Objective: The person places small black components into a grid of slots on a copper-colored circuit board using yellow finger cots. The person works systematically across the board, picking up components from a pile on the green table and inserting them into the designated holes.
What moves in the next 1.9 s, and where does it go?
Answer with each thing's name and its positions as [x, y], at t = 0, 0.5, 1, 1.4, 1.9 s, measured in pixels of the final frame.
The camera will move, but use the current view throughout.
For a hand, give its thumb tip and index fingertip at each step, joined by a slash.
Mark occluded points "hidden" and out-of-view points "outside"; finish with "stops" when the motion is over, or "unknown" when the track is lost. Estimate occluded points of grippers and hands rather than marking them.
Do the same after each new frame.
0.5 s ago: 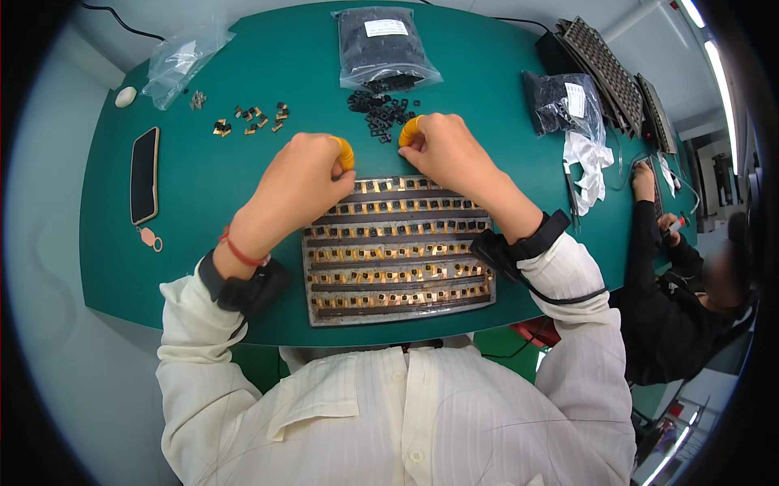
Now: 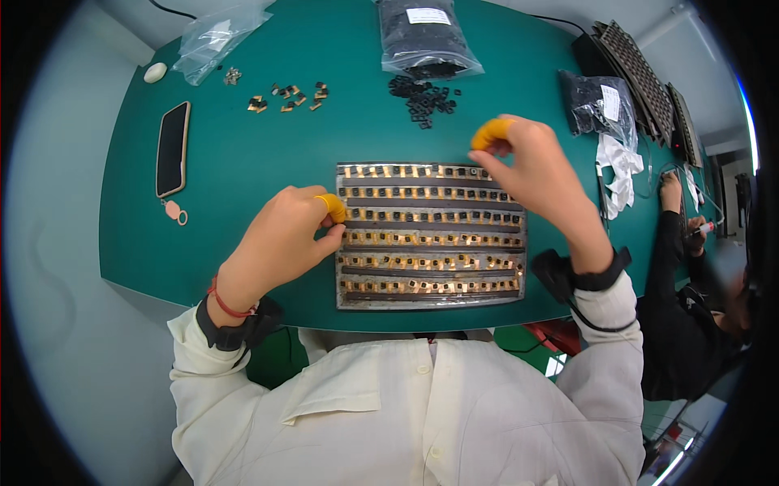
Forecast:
left hand: [338, 229]/[335, 219] [345, 240]/[333, 237] [349, 261]/[316, 269] [357, 219]/[336, 209] [418, 130]/[404, 117]
right hand: [478, 157]/[483, 148] [531, 250]/[536, 237] [518, 247]/[526, 238] [512, 260]/[533, 270] [523, 201]/[526, 192]

